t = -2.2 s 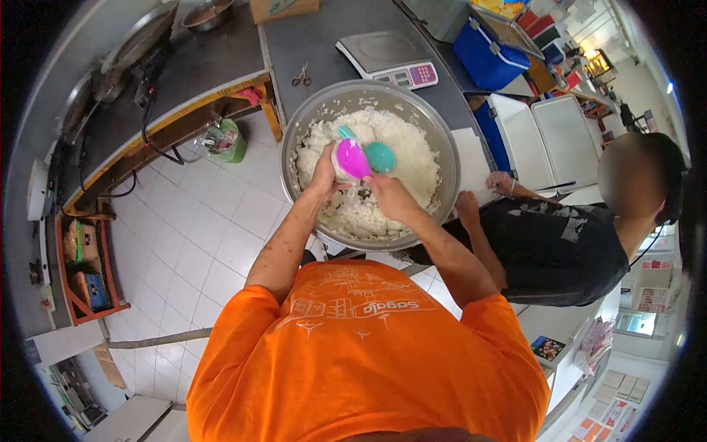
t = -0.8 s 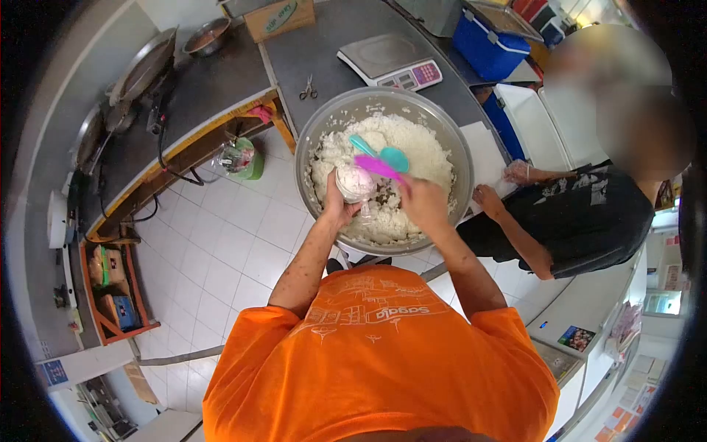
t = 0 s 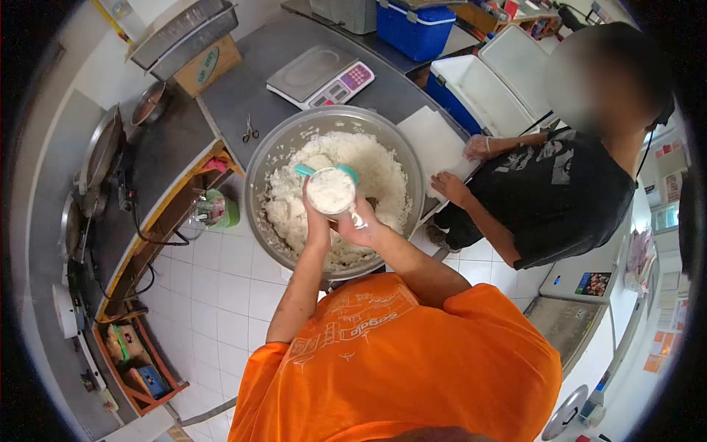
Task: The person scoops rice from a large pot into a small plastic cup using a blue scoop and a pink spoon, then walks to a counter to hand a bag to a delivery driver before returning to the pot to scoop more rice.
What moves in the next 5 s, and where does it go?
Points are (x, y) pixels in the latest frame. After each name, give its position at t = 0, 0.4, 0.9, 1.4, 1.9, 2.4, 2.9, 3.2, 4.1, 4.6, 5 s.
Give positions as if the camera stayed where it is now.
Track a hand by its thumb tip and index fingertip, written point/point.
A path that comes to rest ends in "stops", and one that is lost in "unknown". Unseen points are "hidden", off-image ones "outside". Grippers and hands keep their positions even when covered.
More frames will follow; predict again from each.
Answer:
small white plastic cup: (330, 192) (453, 129) (445, 146) (439, 144) (356, 119) (236, 259) (256, 246) (257, 245) (323, 206) (308, 207) (295, 203)
pink plastic rice spoon: (350, 207) (360, 213) (360, 213) (360, 213) (360, 213) (358, 212) (356, 232) (333, 238) (337, 182) (338, 180) (344, 189)
left hand: (307, 189)/(311, 180) (299, 207)/(287, 198) (288, 232)/(283, 226) (274, 235)/(278, 226) (266, 225)/(284, 213) (208, 265)/(237, 241) (247, 253)/(241, 237) (247, 253)/(239, 239) (306, 197)/(328, 193) (286, 202)/(306, 191) (274, 197)/(294, 190)
right hand: (345, 185)/(327, 185) (457, 119)/(457, 114) (434, 145)/(442, 138) (427, 154)/(439, 138) (376, 120)/(367, 90) (376, 207)/(378, 198) (362, 235)/(368, 230) (327, 243)/(336, 241) (340, 190)/(349, 182) (347, 192)/(355, 202) (353, 204)/(358, 211)

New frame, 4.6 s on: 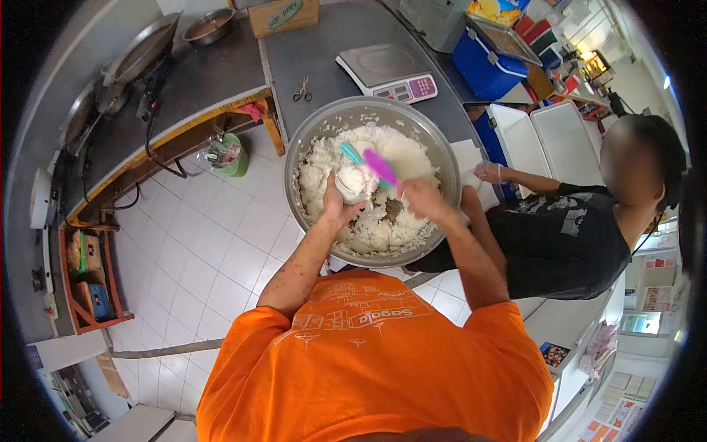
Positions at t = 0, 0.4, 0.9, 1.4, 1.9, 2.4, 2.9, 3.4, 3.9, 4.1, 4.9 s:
small white plastic cup: (352, 185) (343, 176) (350, 207) (342, 192) (343, 190) (486, 165) (479, 179) (394, 178) (256, 201) (257, 194) (280, 181)
pink plastic rice spoon: (384, 171) (383, 182) (356, 191) (367, 177) (363, 217) (363, 217) (363, 217) (363, 217) (369, 214) (383, 205) (346, 216)
left hand: (334, 171)/(356, 169) (326, 161)/(346, 163) (341, 187)/(360, 188) (329, 175)/(348, 175) (342, 178)/(365, 175) (355, 188)/(346, 175) (328, 202)/(324, 195) (336, 169)/(363, 166) (230, 202)/(259, 186) (232, 201)/(247, 181) (275, 184)/(265, 174)
right hand: (401, 185)/(402, 197) (399, 199)/(397, 207) (372, 199)/(377, 209) (385, 196)/(382, 215) (384, 193)/(381, 184) (499, 159)/(494, 156) (472, 171)/(480, 173) (402, 152)/(394, 150) (391, 214)/(393, 211) (390, 207)/(392, 205) (343, 221)/(346, 223)

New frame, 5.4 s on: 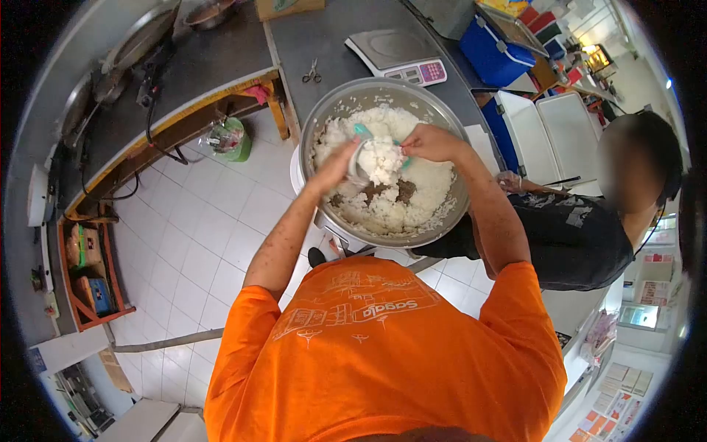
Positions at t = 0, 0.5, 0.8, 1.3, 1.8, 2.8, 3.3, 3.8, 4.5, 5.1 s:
small white plastic cup: (366, 161) (374, 157) (363, 153) (327, 148) (304, 158) (363, 165) (360, 160) (360, 162) (347, 159) (509, 149)
pink plastic rice spoon: (398, 147) (388, 136) (397, 133) (387, 153) (339, 191) (376, 162) (375, 157) (387, 155) (383, 208) (383, 208)
left hand: (359, 139)/(363, 144) (354, 146)/(382, 147) (342, 140)/(371, 140) (310, 135)/(335, 133) (285, 165)/(287, 144) (343, 150)/(367, 151) (342, 149)/(365, 150) (345, 148)/(363, 146) (331, 150)/(357, 147) (371, 169)/(357, 157)
right hand: (405, 156)/(403, 152) (417, 148)/(412, 135) (416, 149)/(412, 150) (407, 165)/(407, 168) (353, 190)/(359, 190) (398, 181)/(393, 181) (398, 179)/(396, 194) (407, 168)/(406, 186) (404, 190)/(409, 178) (509, 149)/(517, 145)

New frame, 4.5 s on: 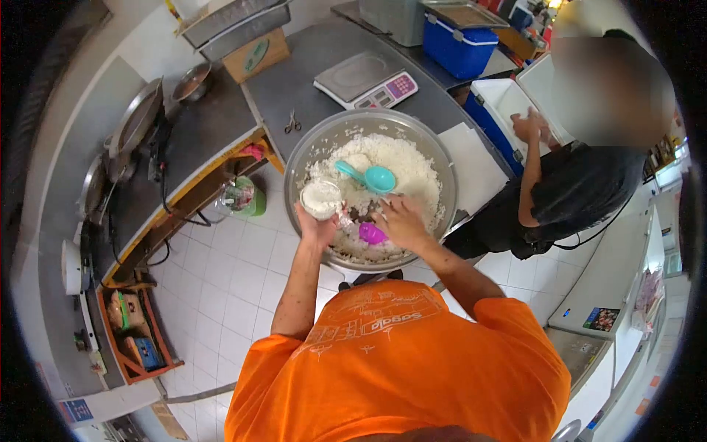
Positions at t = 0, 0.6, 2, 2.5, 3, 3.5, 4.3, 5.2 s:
small white plastic cup: (320, 200) (485, 139) (258, 231) (235, 244) (272, 205) (286, 203) stops
turquoise plastic scoop: (371, 178) (371, 178) (371, 178) (368, 174) (390, 198) (417, 149) (392, 187) (347, 186)
left hand: (303, 196)/(327, 186) (336, 205)/(326, 196) (239, 230)/(256, 213) (216, 244)/(236, 228) (246, 208)/(261, 193) (265, 208)/(275, 195) (279, 205)/(278, 193) (280, 201)/(276, 191)
right hand: (380, 215)/(385, 201) (484, 139)/(493, 131) (440, 198)/(445, 181) (348, 173)/(353, 165) (393, 193)/(396, 185) (422, 163)/(427, 162) (407, 204)/(414, 207) (358, 198)/(364, 194)

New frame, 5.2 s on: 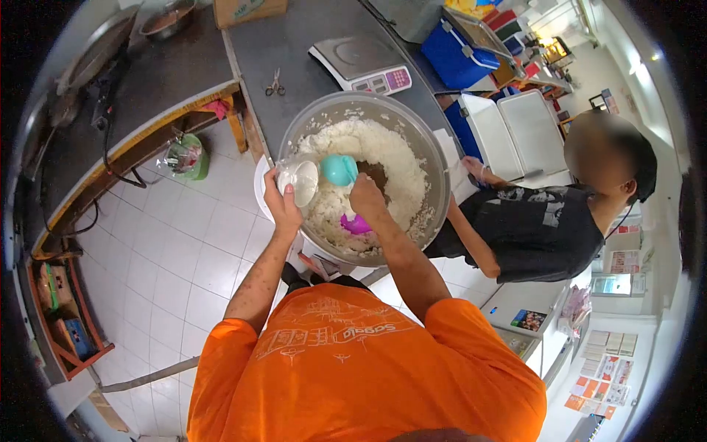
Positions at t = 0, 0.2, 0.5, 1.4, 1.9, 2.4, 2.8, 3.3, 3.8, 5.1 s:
small white plastic cup: (297, 182) (296, 182) (293, 178) (285, 184) (278, 181) (279, 178) (277, 176) (272, 174) (270, 175) (278, 175)
turquoise plastic scoop: (342, 171) (328, 187) (367, 159) (344, 169) (320, 172) (326, 185) (308, 194) (312, 176) (319, 155) (362, 131)
left hand: (290, 182)/(281, 167) (285, 182)/(277, 167) (284, 179)/(275, 166) (262, 190)/(264, 173) (256, 189)/(258, 171) (254, 184)/(257, 162) (253, 186)/(257, 171) (247, 180)/(251, 165) (246, 185)/(248, 171) (257, 180)/(255, 167)
right hand: (357, 188)/(361, 184) (346, 199)/(348, 194) (377, 177)/(376, 173) (366, 184)/(366, 185) (340, 180)/(340, 179) (335, 194)/(337, 198) (323, 198)/(323, 199) (327, 181)/(325, 171) (337, 166)/(336, 166) (363, 138)/(365, 135)

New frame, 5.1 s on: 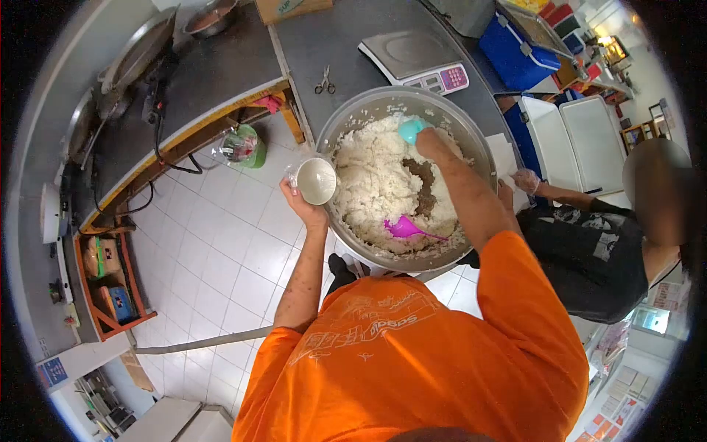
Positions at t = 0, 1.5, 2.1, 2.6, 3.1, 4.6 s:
small white plastic cup: (315, 181) (317, 182) (318, 182) (315, 184) (316, 185) (329, 200)
turquoise plastic scoop: (414, 133) (358, 192) (358, 150) (370, 174) (365, 186) (378, 228)
left hand: (292, 187)/(292, 172) (300, 185)/(298, 174) (301, 186)/(297, 173) (297, 188)/(297, 176) (299, 190)/(296, 177) (316, 204)/(310, 187)
right hand: (414, 140)/(417, 137) (361, 185)/(369, 186) (362, 147)/(364, 152) (375, 174)/(391, 182) (372, 186)/(386, 196) (384, 224)/(403, 233)

